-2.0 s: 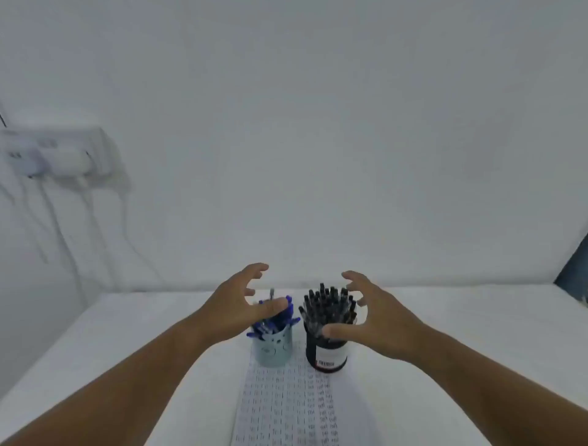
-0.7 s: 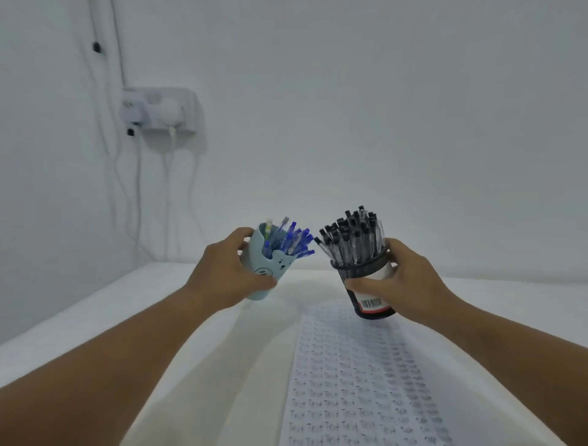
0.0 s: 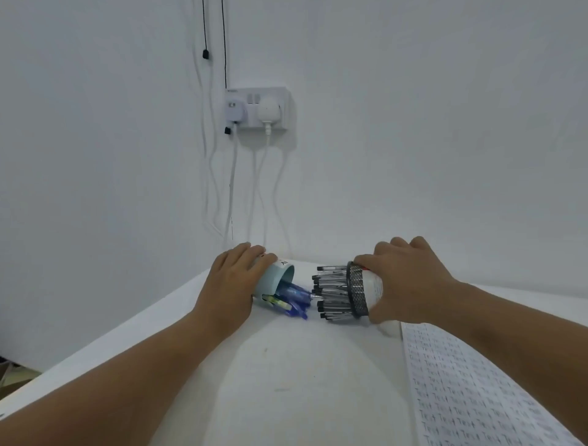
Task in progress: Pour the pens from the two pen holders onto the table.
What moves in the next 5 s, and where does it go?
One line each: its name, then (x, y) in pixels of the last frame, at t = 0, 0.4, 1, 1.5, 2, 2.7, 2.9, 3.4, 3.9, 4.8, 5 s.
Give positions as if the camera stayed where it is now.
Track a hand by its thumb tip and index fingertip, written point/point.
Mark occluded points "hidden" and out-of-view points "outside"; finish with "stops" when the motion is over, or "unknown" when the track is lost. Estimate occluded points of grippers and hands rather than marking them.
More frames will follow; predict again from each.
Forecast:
light blue bear pen holder: (274, 279) (267, 279) (263, 281) (261, 283) (261, 284) (260, 285) (259, 286) (241, 289) (215, 297) (161, 284) (159, 281)
black mesh pen holder: (367, 291) (364, 289) (393, 301) (413, 310) (460, 302) (507, 303) stops
bunch of black pens: (334, 292) (328, 293) (340, 303) (352, 315) (357, 321) stops
bunch of blue pens: (291, 299) (289, 300) (286, 304) (284, 306) (282, 306) (282, 307) (285, 309) (268, 310) (247, 311) (227, 300) (232, 279)
left hand: (237, 299)/(269, 262) (233, 299)/(261, 262) (237, 306)/(259, 264) (234, 308)/(258, 265) (235, 310)/(257, 267) (230, 314)/(253, 267) (232, 315)/(253, 268) (228, 308)/(242, 265) (199, 319)/(220, 271) (150, 317)/(152, 265) (152, 313)/(146, 263)
right hand: (362, 319)/(354, 267) (360, 317)/(351, 265) (379, 336)/(373, 272) (424, 348)/(402, 283) (447, 336)/(443, 273) (477, 285)/(541, 236) (368, 331)/(377, 254) (323, 352)/(321, 289) (256, 327)/(266, 296) (245, 313)/(251, 300) (244, 297)/(249, 284)

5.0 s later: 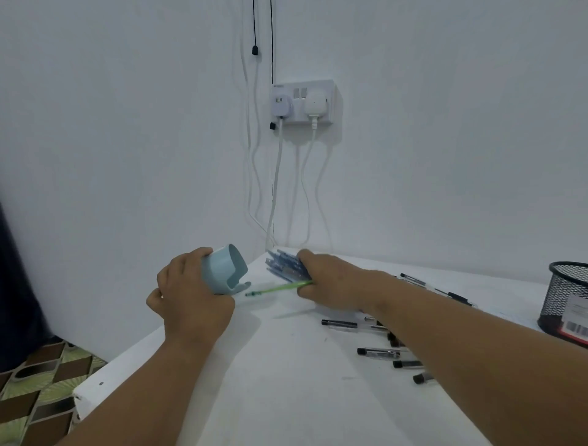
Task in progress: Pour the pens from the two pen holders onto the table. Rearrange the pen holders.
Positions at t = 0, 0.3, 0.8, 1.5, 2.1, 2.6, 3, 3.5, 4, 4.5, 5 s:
light blue bear pen holder: (224, 269) (226, 271) (261, 276) (268, 286) (267, 285) (268, 285) (275, 287) (292, 289) (441, 273) (520, 282) (555, 293)
black mesh pen holder: (568, 303) (568, 303) (568, 303) (568, 303) (568, 303) (568, 303) (568, 303) (568, 303) (568, 303) (581, 306) outside
bunch of blue pens: (292, 269) (308, 222) (344, 292) (362, 374) (372, 388) (378, 397) stops
left hand: (215, 300)/(209, 252) (216, 301)/(212, 253) (280, 288)/(247, 254) (285, 297)/(254, 264) (285, 296)/(253, 262) (284, 296)/(254, 263) (291, 299)/(267, 265) (301, 312)/(273, 268) (455, 306)/(413, 241) (548, 311)/(488, 258) (579, 320)/(522, 270)
right hand: (300, 288)/(305, 275) (307, 239)/(313, 229) (373, 325)/(374, 304) (375, 407)/(355, 326) (368, 372)/(350, 332) (373, 334)/(356, 326) (393, 353)/(382, 348) (401, 348)/(384, 345) (491, 256)/(492, 225) outside outside

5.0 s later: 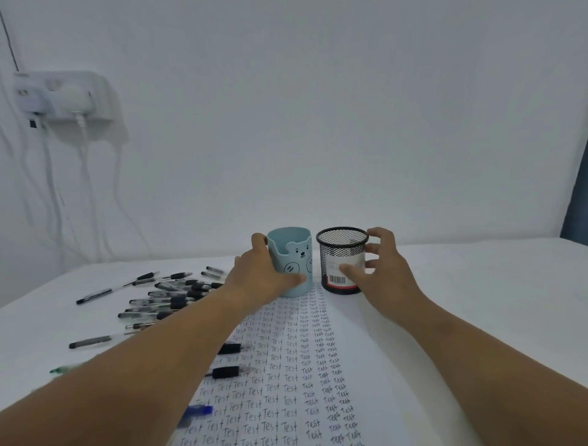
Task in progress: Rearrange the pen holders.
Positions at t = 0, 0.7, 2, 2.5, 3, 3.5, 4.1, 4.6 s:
light blue bear pen holder: (291, 260) (304, 253) (310, 250) stops
black mesh pen holder: (342, 260) (349, 253) stops
bunch of blue pens: (193, 414) (193, 414) (193, 414) (193, 414) (174, 377) (156, 363) (152, 355) (68, 361)
left hand: (304, 278)/(272, 246) (316, 266)/(289, 233) (318, 265)/(279, 223) (202, 315)/(206, 302) outside/(138, 363) (85, 397)/(123, 345) (86, 387)/(122, 329) (180, 370)/(206, 335)
right hand: (344, 266)/(365, 231) (353, 257)/(371, 230) (359, 252)/(389, 225) (206, 353)/(196, 329) (135, 425)/(144, 354) (104, 394)/(114, 341) (132, 399)/(147, 308) (255, 408)/(263, 326)

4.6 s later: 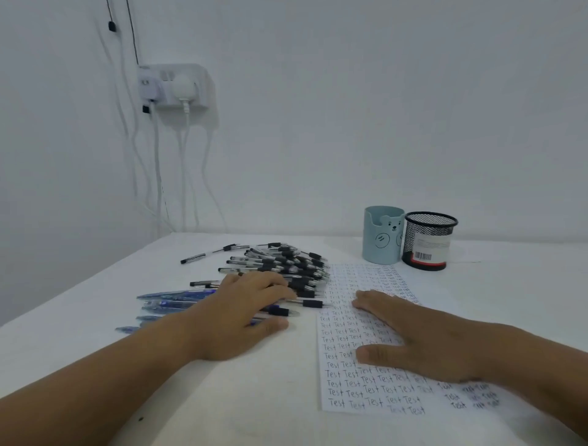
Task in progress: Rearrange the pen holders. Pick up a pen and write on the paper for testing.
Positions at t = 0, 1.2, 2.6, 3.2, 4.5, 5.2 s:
bunch of blue pens: (170, 308) (187, 321) stops
black pen with clear barrel: hidden (300, 290) (445, 225) (460, 232) (446, 239) (446, 237)
left hand: (289, 317)/(301, 295) (298, 295)/(303, 289) (417, 312)/(405, 283) (418, 313)/(406, 285) (413, 310)/(404, 281) (413, 309)/(404, 280)
right hand: (359, 353)/(351, 294) (321, 289)/(326, 294) (431, 250)/(427, 249) (425, 245)/(428, 247) (413, 260)/(418, 268) (416, 260)/(419, 267)

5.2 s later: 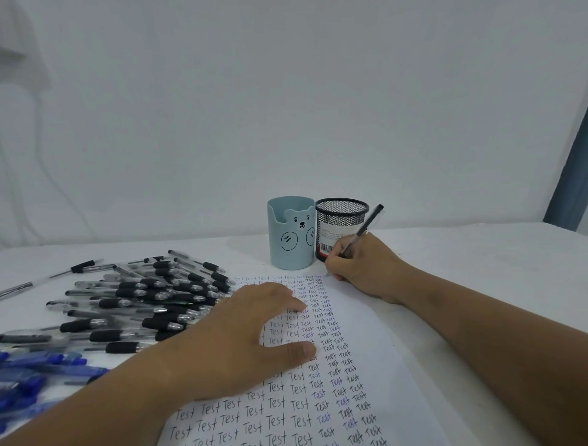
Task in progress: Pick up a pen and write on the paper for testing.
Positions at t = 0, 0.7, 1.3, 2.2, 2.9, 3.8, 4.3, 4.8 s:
black pen with clear barrel: (357, 236) (358, 236) (372, 230) (363, 259) (432, 274) stops
blue retractable pen: hidden hidden hidden hidden hidden (45, 391) (88, 355) (191, 265)
left hand: (317, 344)/(312, 295) (316, 345)/(311, 295) (316, 345)/(313, 296) (319, 344)/(313, 295) (322, 341)/(317, 297) (91, 399)/(102, 390) (94, 350)/(120, 342) (151, 207)/(153, 211)
right hand: (331, 263)/(334, 271) (332, 262)/(334, 268) (338, 249)/(339, 261) (356, 265)/(357, 267) (334, 277)/(323, 269) (224, 364)/(226, 344) (225, 363)/(226, 345) (253, 332)/(239, 306)

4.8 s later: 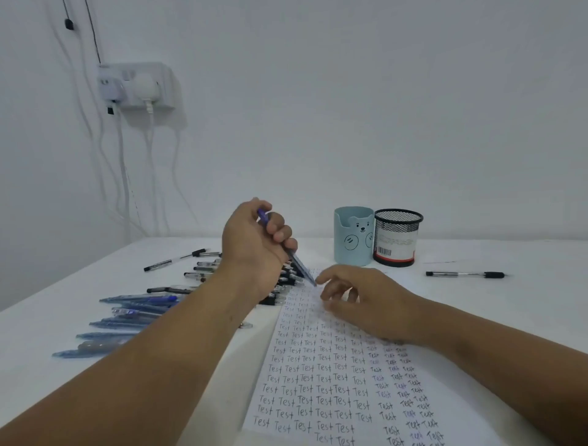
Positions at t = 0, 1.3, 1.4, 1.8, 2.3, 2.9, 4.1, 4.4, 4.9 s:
blue retractable pen: (288, 249) (412, 242) (412, 243) (410, 244) (412, 243) (411, 243) (432, 236) (393, 220) (381, 235)
left hand: (265, 210)/(269, 212) (356, 296)/(357, 284) (356, 295)/(356, 285) (355, 296)/(356, 284) stops
right hand: (324, 303)/(314, 283) (380, 258)/(392, 265) (379, 258)/(393, 266) (380, 260)/(394, 266) (384, 261)/(396, 267) (387, 263)/(397, 267) (404, 226)/(409, 252) (391, 224)/(392, 228) (394, 242)/(384, 248)

